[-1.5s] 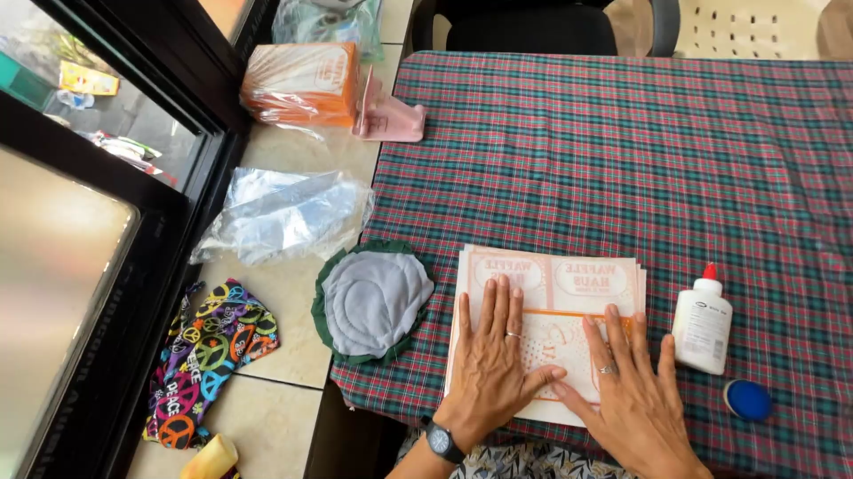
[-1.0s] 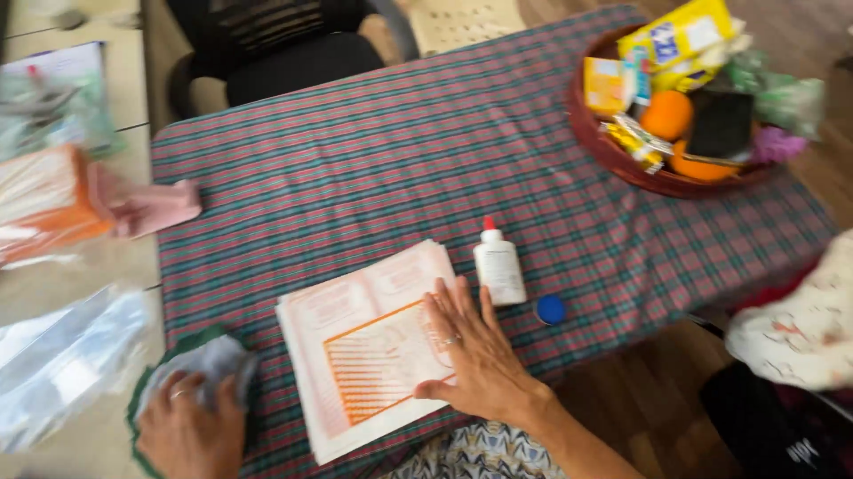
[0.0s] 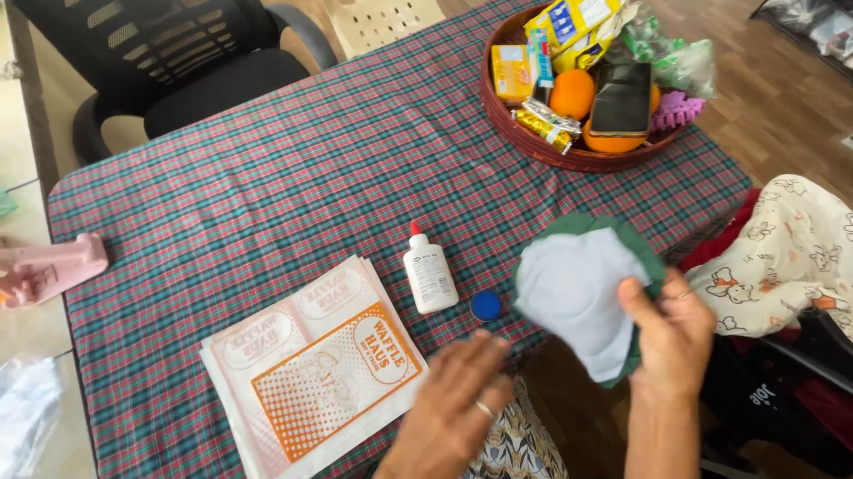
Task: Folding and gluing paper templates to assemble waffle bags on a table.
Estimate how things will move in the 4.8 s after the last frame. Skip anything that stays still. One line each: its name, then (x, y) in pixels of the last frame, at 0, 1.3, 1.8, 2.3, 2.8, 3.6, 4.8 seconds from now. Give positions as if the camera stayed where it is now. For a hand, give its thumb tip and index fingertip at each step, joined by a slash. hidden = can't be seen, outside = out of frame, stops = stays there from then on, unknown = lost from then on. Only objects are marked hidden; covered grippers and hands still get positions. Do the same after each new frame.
round grey cloth pad with green trim: (586, 295) (549, 268) stops
folded orange waffle bag: (336, 379) (315, 391) (302, 397) outside outside outside outside
left hand: (507, 393)/(509, 383) (271, 397)/(252, 371) (273, 414)/(257, 404) outside outside (102, 461)/(55, 445) (271, 395)/(231, 398)
right hand: (625, 282)/(636, 261) (394, 347)/(379, 320) (341, 363)/(321, 340) (332, 394)/(316, 374) (282, 467)/(242, 416) (306, 367)/(291, 341) (388, 359)/(410, 332)

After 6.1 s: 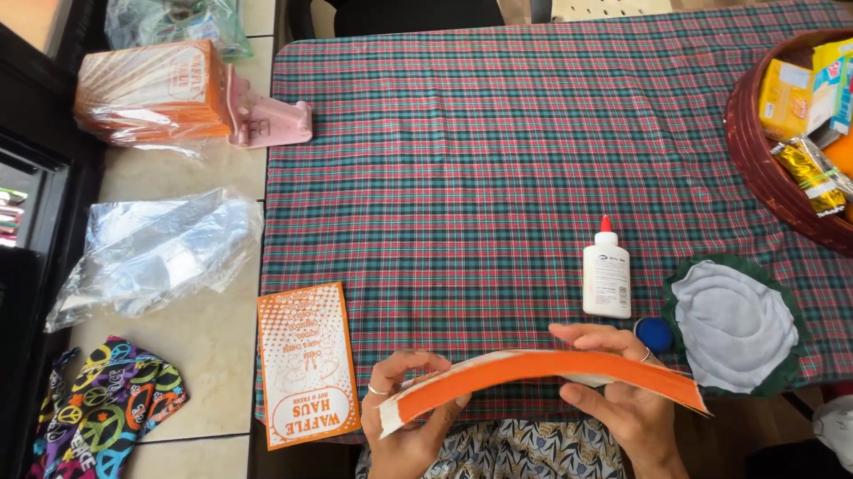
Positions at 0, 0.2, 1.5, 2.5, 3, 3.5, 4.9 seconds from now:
stack of printed paper templates: (533, 370) (539, 386) (537, 373) (496, 322) (499, 321) (492, 325) (487, 324)
left hand: (460, 391)/(427, 357) (464, 393)/(444, 373) (468, 396)/(454, 364) (463, 333)/(432, 301) (488, 401)/(482, 396) (438, 432)/(417, 369) (420, 425)/(407, 392)
right hand: (566, 385)/(578, 347) (572, 388)/(567, 354) (570, 370)/(576, 351) (546, 332)/(555, 309) (546, 332)/(566, 288) (576, 429)/(587, 358) (584, 404)/(597, 378)

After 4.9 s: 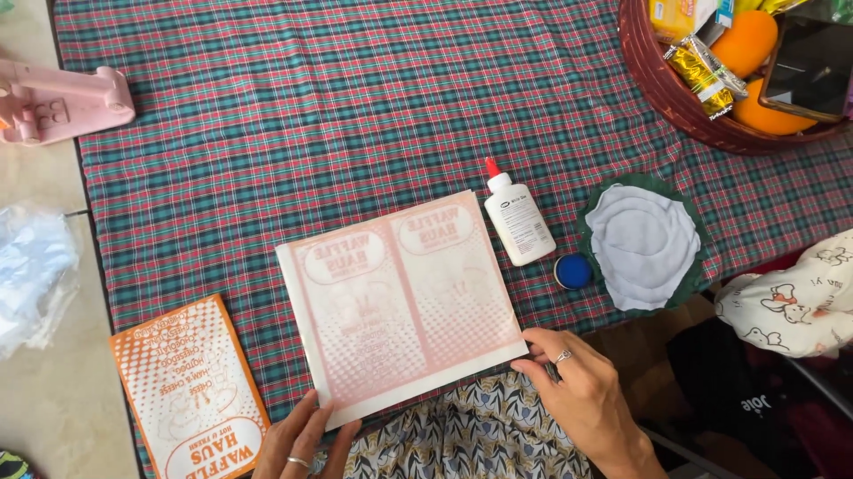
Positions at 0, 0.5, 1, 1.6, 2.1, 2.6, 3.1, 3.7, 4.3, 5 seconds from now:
left hand: (353, 429)/(328, 401) (355, 423)/(329, 405) (434, 366)/(426, 350) (423, 341)/(423, 331) (437, 355)/(431, 339) (347, 357)/(283, 324) (403, 424)/(318, 329) (388, 416)/(302, 333) (379, 414)/(309, 330) (453, 262)/(439, 191)
right hand: (516, 365)/(524, 337) (529, 354)/(526, 337) (527, 332)/(523, 326) (527, 338)/(520, 327) (512, 356)/(518, 325) (510, 334)/(515, 313) (446, 290)/(449, 228) (402, 256)/(401, 184) (492, 390)/(500, 276) (506, 358)/(496, 298)

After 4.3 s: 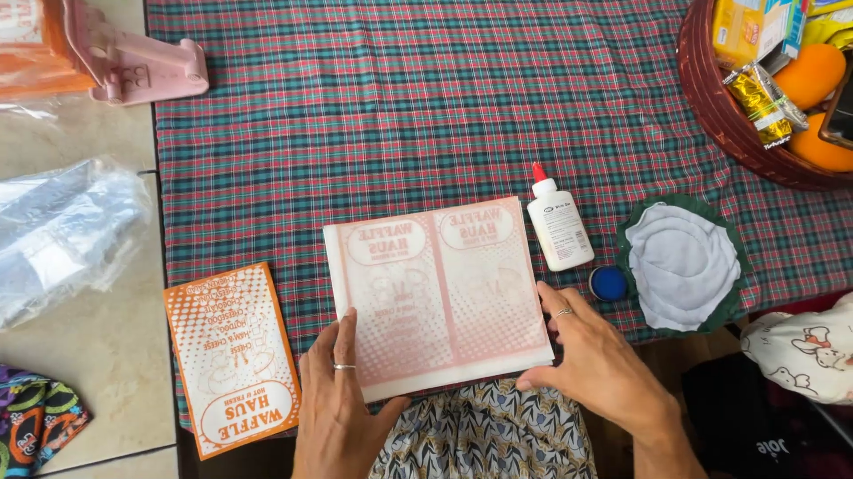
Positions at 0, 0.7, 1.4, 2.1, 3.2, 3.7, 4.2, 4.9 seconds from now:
left hand: (404, 401)/(350, 310) (492, 262)/(487, 191) (475, 243)/(475, 191) (323, 284)/(297, 260) (382, 395)/(345, 326) (387, 402)/(344, 340) (384, 391)/(348, 341) (384, 394)/(360, 352)
right hand: (517, 391)/(535, 281) (534, 362)/(531, 302) (473, 272)/(479, 215) (471, 292)/(487, 218) (526, 373)/(555, 286) (440, 300)/(445, 220) (381, 279)/(382, 217) (541, 370)/(544, 335)

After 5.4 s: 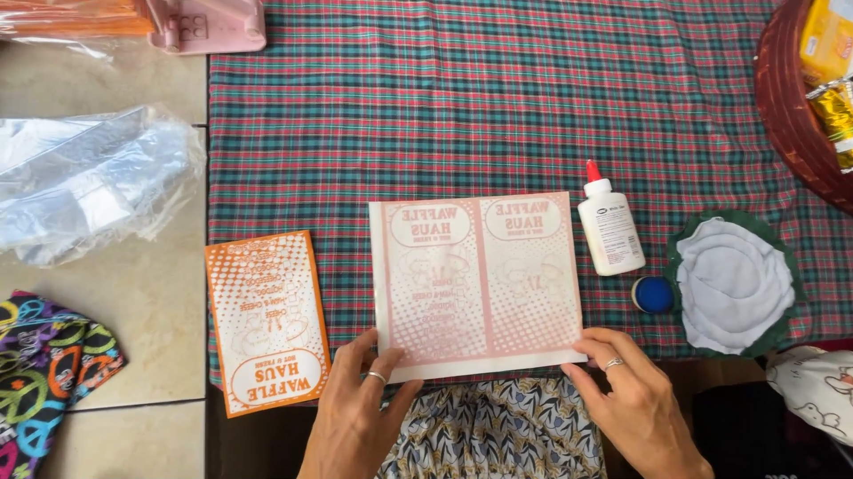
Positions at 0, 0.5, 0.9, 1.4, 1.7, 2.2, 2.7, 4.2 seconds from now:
left hand: (417, 382)/(396, 347) (416, 381)/(397, 352) (416, 378)/(397, 350) (414, 379)/(395, 349) (413, 378)/(397, 353) (412, 379)/(396, 357) (407, 368)/(393, 354) (399, 373)/(390, 370)
right hand: (568, 367)/(576, 344) (569, 371)/(576, 343) (496, 373)/(500, 351) (496, 367)/(498, 349) (496, 368)/(497, 349) (498, 367)/(498, 349) (500, 354)/(502, 351) (495, 361)/(500, 352)

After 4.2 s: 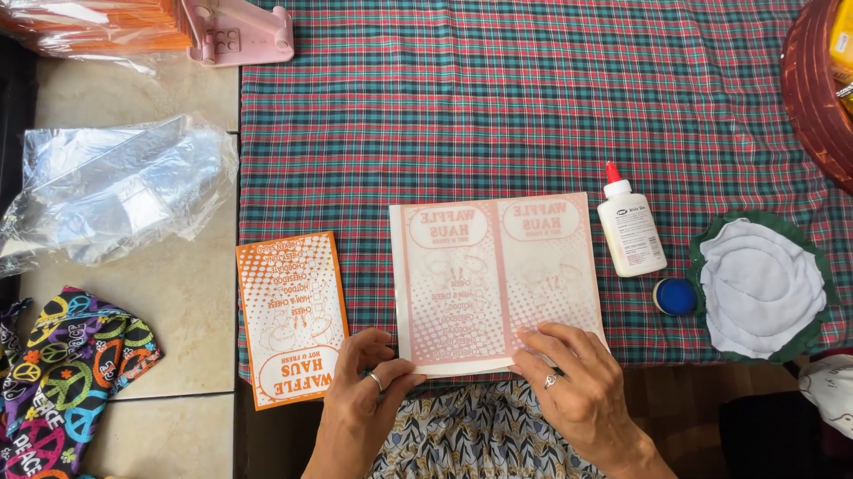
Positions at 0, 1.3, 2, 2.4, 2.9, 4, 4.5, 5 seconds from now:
left hand: (417, 373)/(409, 370) (426, 367)/(413, 364) (421, 370)/(409, 365) (418, 371)/(409, 369) (418, 371)/(406, 374) (417, 362)/(406, 361) (419, 357)/(407, 364) (422, 355)/(406, 364)
right hand: (513, 363)/(518, 354) (648, 410)/(715, 370) (535, 395)/(548, 366) (499, 376)/(511, 368) (501, 379)/(506, 367) (502, 355)/(510, 350) stops

